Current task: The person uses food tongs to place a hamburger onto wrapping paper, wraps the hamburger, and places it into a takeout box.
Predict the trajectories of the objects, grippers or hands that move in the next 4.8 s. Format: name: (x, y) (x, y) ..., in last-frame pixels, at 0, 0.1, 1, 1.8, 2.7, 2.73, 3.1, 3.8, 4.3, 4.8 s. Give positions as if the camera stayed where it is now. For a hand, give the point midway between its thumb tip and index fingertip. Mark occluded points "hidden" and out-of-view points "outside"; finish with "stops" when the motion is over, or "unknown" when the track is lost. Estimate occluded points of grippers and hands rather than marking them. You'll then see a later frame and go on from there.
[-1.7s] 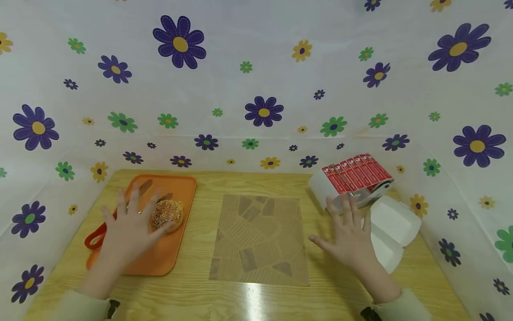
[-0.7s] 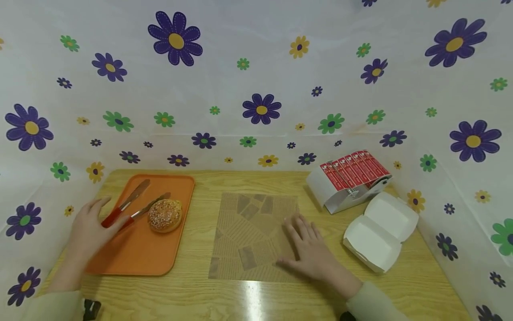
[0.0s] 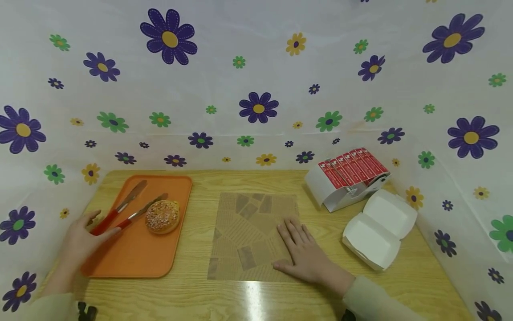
red-handled metal tongs: (123, 213) (124, 213) (111, 215) (105, 236) (123, 252) (123, 252) (128, 251) (131, 246) (146, 239) (174, 231)
sesame bun hamburger: (163, 217) (163, 217) (163, 217) (163, 217) (163, 217) (163, 217) (162, 216) (164, 213) (177, 206) (203, 205)
left hand: (115, 215) (117, 217) (105, 224) (94, 249) (113, 263) (113, 263) (119, 261) (122, 256) (138, 247) (164, 239)

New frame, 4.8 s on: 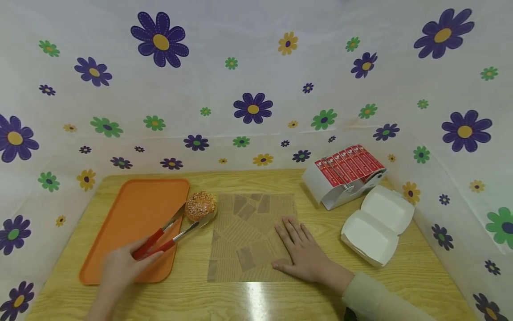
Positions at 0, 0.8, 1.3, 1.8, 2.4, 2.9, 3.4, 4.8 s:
red-handled metal tongs: (168, 235) (205, 234) (218, 241) (221, 243) (219, 244) (210, 235) (181, 220) (151, 213)
sesame bun hamburger: (200, 207) (240, 214) (253, 221) (257, 223) stops
left hand: (162, 243) (198, 241) (210, 243) (214, 246) (211, 247) (203, 240) (175, 228) (147, 222)

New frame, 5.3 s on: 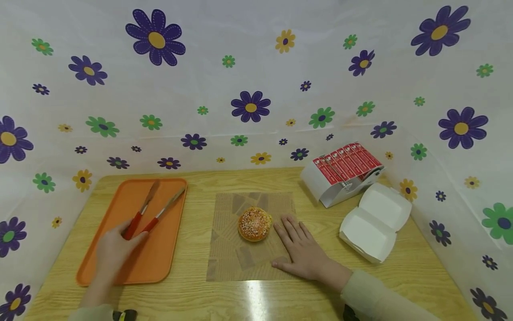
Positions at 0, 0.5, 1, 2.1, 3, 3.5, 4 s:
left hand: (146, 225) (140, 219) (159, 210) (205, 193) (220, 193) (224, 195) (224, 195)

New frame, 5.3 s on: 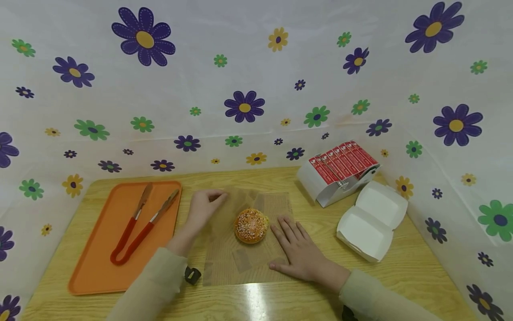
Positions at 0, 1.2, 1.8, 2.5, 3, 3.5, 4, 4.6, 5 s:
left hand: (229, 194) (252, 211) (252, 211) (260, 229) (257, 232) (254, 231) stops
right hand: (272, 241) (271, 240) (272, 241) (272, 242) (272, 241) (275, 242) (277, 249) (284, 260) (287, 252)

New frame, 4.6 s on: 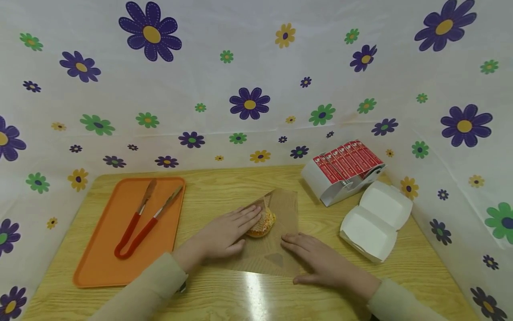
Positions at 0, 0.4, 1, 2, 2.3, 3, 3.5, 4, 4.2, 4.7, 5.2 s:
brown wrapping paper: (259, 240) (259, 240) (258, 239) (254, 229) (253, 229) (252, 230) (253, 229) (255, 228) (261, 227) stops
left hand: (256, 225) (255, 225) (255, 223) (253, 212) (255, 212) (253, 210) (258, 211) (257, 218) (258, 221) stops
right hand: (287, 258) (290, 250) (282, 231) (265, 211) (264, 209) (262, 204) (263, 205) (263, 204) (262, 207) (278, 194) (299, 201)

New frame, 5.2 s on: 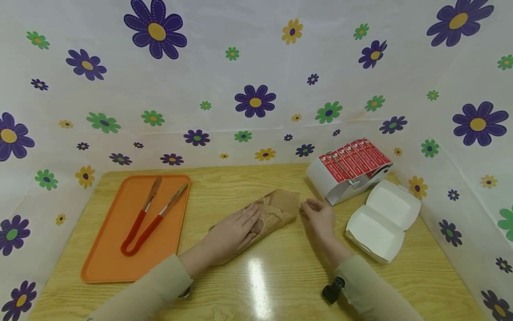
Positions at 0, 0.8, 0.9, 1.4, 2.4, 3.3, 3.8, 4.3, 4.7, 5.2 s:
brown wrapping paper: (264, 223) (264, 223) (264, 223) (264, 223) (263, 224) (263, 224) (262, 226) (259, 230) (251, 231) (247, 231)
right hand: (304, 200) (291, 198) (289, 198) (291, 191) (286, 189) (284, 191) (272, 196) (261, 199) (255, 206) (249, 218)

